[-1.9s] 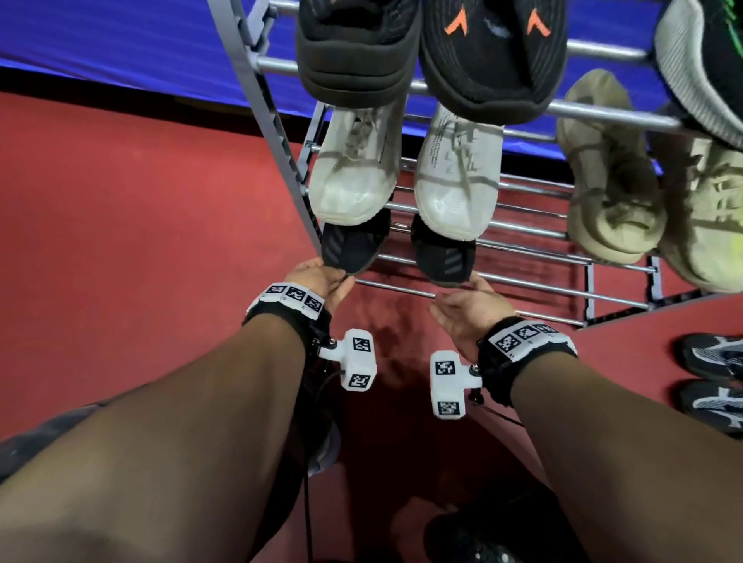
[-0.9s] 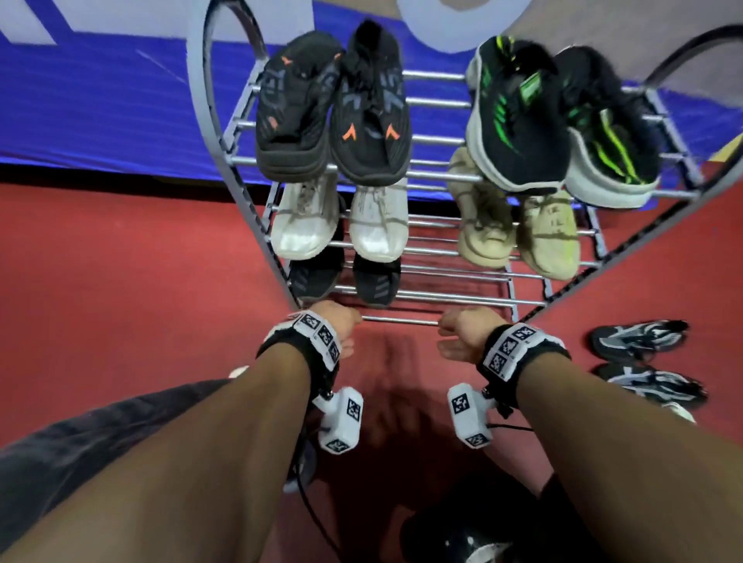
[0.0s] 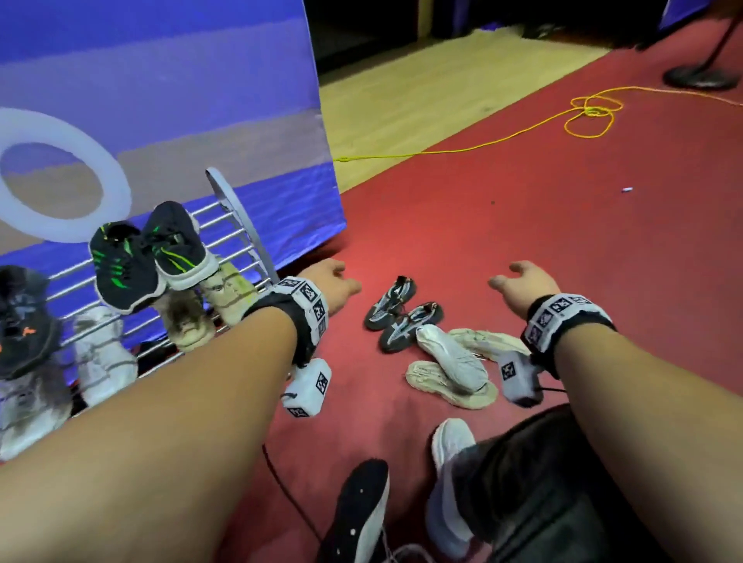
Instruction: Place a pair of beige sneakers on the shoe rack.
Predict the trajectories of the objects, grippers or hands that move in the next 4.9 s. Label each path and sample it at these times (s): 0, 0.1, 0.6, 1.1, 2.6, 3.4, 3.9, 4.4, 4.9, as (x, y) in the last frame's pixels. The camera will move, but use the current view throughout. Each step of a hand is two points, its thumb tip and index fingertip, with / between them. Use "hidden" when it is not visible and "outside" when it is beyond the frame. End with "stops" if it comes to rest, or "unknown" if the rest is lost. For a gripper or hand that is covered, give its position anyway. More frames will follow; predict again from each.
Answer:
beige sneaker: (448, 387) (448, 387) (448, 387) (448, 387) (451, 382) (389, 352) (317, 332) (255, 359) (193, 415)
beige sneaker: (488, 344) (488, 344) (488, 344) (488, 344) (490, 345) (470, 292) (399, 253) (363, 283) (305, 337)
left hand: (366, 284)/(346, 267) (382, 272)/(361, 252) (422, 258)/(405, 242) (405, 305)/(400, 302) (438, 369)/(421, 381) (387, 340)/(374, 348) (311, 307)/(296, 323) (245, 323)/(223, 347) (177, 385)/(152, 414)
right hand: (492, 279)/(511, 268) (519, 273)/(536, 265) (521, 258)/(528, 265) (493, 298)/(505, 306) (513, 346)/(528, 353) (489, 279)/(483, 281) (425, 229)/(427, 233) (382, 244)/(391, 254) (313, 305)/(323, 309)

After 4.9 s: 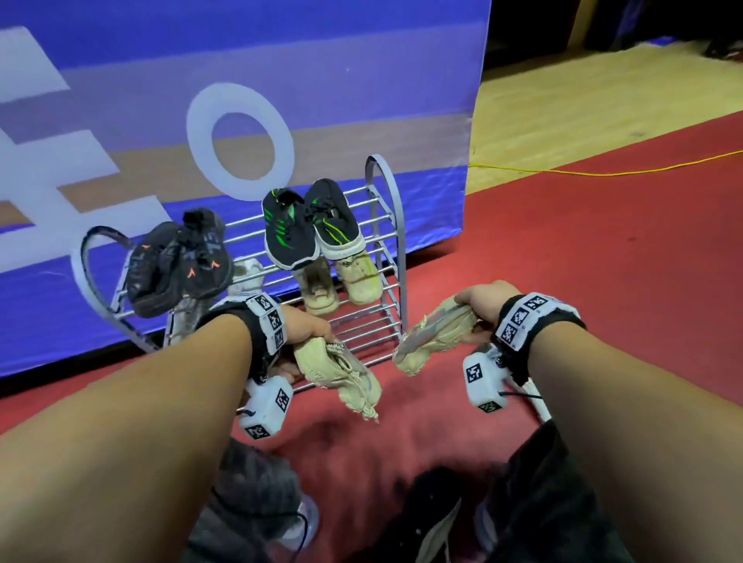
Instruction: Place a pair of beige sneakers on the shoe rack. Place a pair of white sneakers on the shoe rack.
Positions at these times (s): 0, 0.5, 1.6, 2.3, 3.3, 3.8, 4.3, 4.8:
beige sneaker: (340, 374) (328, 349) (337, 333) stops
beige sneaker: (437, 332) (391, 316) (381, 325) (367, 319) stops
white knit sneaker with black sole: (427, 517) (427, 517) (427, 517) (427, 517) (425, 512) (425, 482) (450, 369) (458, 310)
left hand: (330, 343)/(315, 363) (314, 371)/(315, 379) (336, 351)/(333, 351) (326, 346)/(332, 346) unknown
right hand: (455, 304)/(462, 310) (413, 324)/(414, 324) (388, 342)/(389, 336) (384, 343)/(385, 340) (443, 474)/(448, 483) (435, 438)/(435, 434) (466, 370)/(467, 359) (493, 323)/(459, 315)

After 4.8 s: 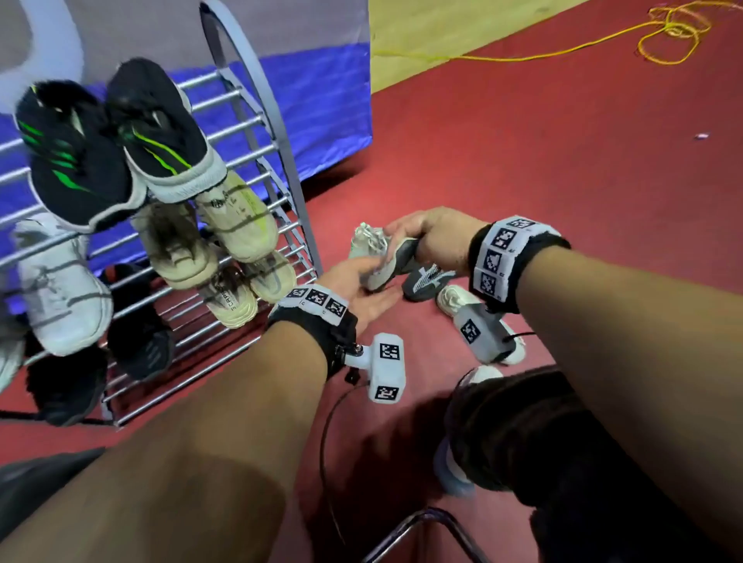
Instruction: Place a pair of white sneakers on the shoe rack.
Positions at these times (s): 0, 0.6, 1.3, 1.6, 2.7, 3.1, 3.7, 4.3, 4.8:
white knit sneaker with black sole: (383, 254) (570, 162) (593, 155) (505, 226) (444, 285) (449, 282) (480, 261) (408, 354) (278, 407)
white knit sneaker with black sole: (464, 308) (464, 308) (464, 308) (464, 308) (464, 308) (480, 317) (517, 244) (491, 176) (370, 267)
left hand: (384, 260)/(391, 266) (436, 215)/(437, 203) (461, 205)/(456, 203) (432, 253)/(435, 258) (405, 300)/(399, 293) (410, 300)/(413, 296) (412, 260)/(408, 272) (334, 299)/(321, 306) (237, 378)/(220, 389)
right hand: (430, 262)/(385, 260) (469, 194)/(464, 206) (557, 181)/(543, 197) (599, 218)/(594, 229) (524, 325)/(522, 337) (510, 323)/(516, 332) (559, 251)/(555, 246) (563, 151)/(563, 163) (399, 257)/(398, 262)

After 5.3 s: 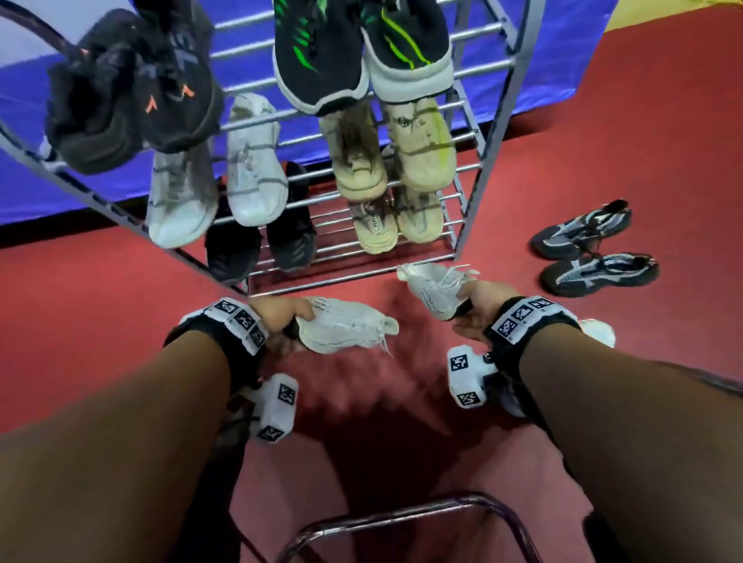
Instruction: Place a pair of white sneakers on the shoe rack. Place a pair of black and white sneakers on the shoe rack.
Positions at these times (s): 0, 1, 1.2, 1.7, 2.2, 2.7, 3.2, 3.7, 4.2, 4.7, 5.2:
white knit sneaker with black sole: (342, 325) (353, 290) (356, 290) (371, 306) (384, 275) (387, 264) hidden hidden hidden hidden (428, 249)
white knit sneaker with black sole: (438, 288) (431, 266) (427, 255) stops
left hand: (311, 320)/(305, 335) (334, 278)/(328, 274) (346, 280)/(340, 272) (354, 285)/(345, 288) (375, 272)/(375, 277) (353, 282)/(359, 284) (422, 253)/(422, 252) (673, 91)/(677, 86) (601, 197)/(608, 196) (539, 258)/(530, 264) (558, 268)/(540, 276)
right hand: (458, 297)/(456, 298) (431, 283)/(433, 282) (422, 255)/(423, 263) (396, 350)/(397, 353) (396, 297)/(398, 299) (393, 275)/(396, 274) (522, 240)/(523, 244) outside (721, 256)/(717, 260) (654, 252)/(666, 254) (639, 272)/(651, 270)

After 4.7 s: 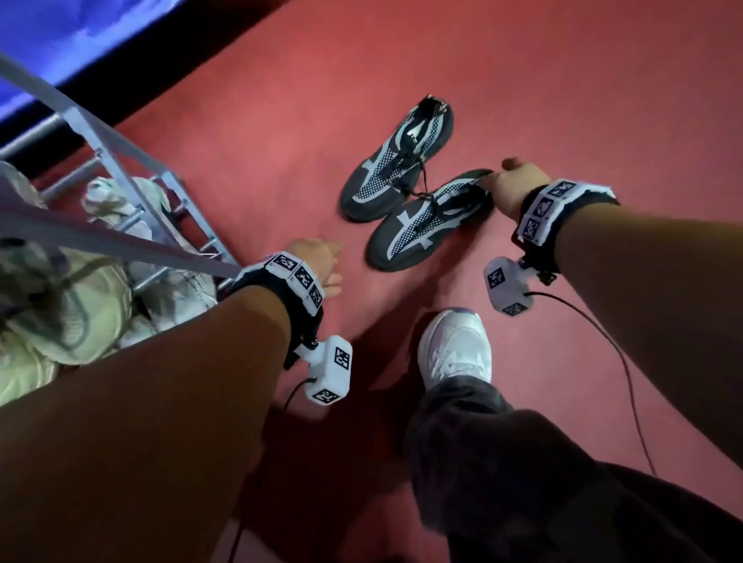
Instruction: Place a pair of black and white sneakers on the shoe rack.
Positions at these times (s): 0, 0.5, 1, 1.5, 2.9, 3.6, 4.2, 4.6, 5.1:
black and white mesh sneaker: (430, 221) (428, 225) (370, 222) (345, 201) (304, 166) (327, 186) (256, 311) outside outside
black and white mesh sneaker: (396, 159) (396, 159) (396, 159) (396, 159) (388, 212) (359, 203) (377, 195) (308, 344) outside
left hand: (345, 245)/(342, 250) (379, 243)/(366, 252) (328, 204)/(315, 203) (365, 212)/(342, 188) (309, 146)/(282, 137) (334, 196)/(326, 169) (253, 280)/(222, 280) outside outside
right hand: (488, 175)/(504, 166) (480, 203)/(494, 189) (423, 221)/(428, 230) (384, 275)/(381, 281) (396, 237)/(415, 241) (345, 252)/(352, 250) (383, 198)/(390, 205) (349, 342)/(378, 359) outside

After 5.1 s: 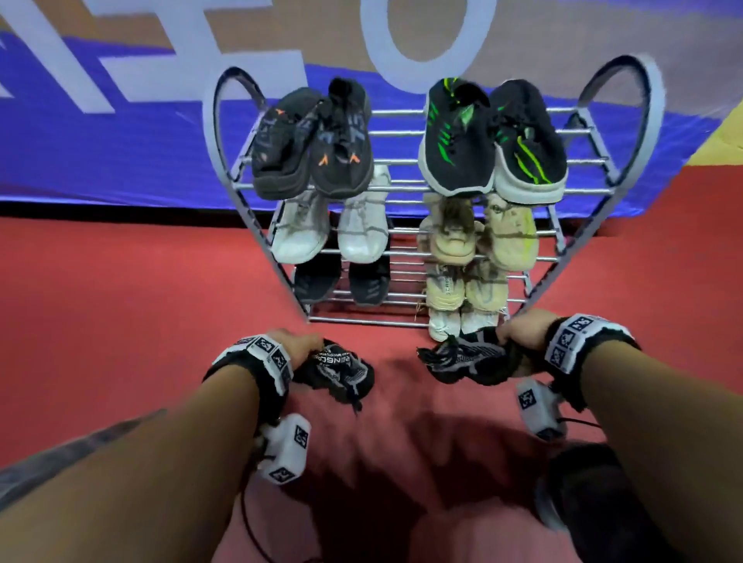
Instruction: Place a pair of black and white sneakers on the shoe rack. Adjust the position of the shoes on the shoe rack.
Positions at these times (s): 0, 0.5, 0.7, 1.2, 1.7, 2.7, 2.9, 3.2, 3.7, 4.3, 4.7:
black and white mesh sneaker: (337, 371) (316, 345) (317, 333) (328, 324) (328, 310) (336, 309) (337, 310) (341, 312) stops
black and white mesh sneaker: (470, 356) (396, 330) (391, 322) (372, 321) (372, 321) (372, 323) (371, 324) (370, 323) (375, 319) stops
left hand: (334, 342)/(314, 360) (299, 336)/(297, 347) (297, 342)/(300, 345) (325, 334)/(323, 338) (331, 323)/(333, 324) (336, 333)/(334, 312) (336, 336)/(335, 304) (341, 339)/(338, 317) (352, 337)/(344, 317) (352, 254)/(343, 240) (395, 114)/(379, 90)
right hand: (503, 343)/(506, 343) (419, 339)/(417, 338) (405, 336)/(399, 329) (390, 341)/(384, 334) (391, 342)/(385, 338) (373, 341)/(380, 327) (374, 343)/(380, 327) (367, 338)/(377, 326) (386, 327)/(399, 324) (424, 244)/(448, 222) (506, 116)/(541, 105)

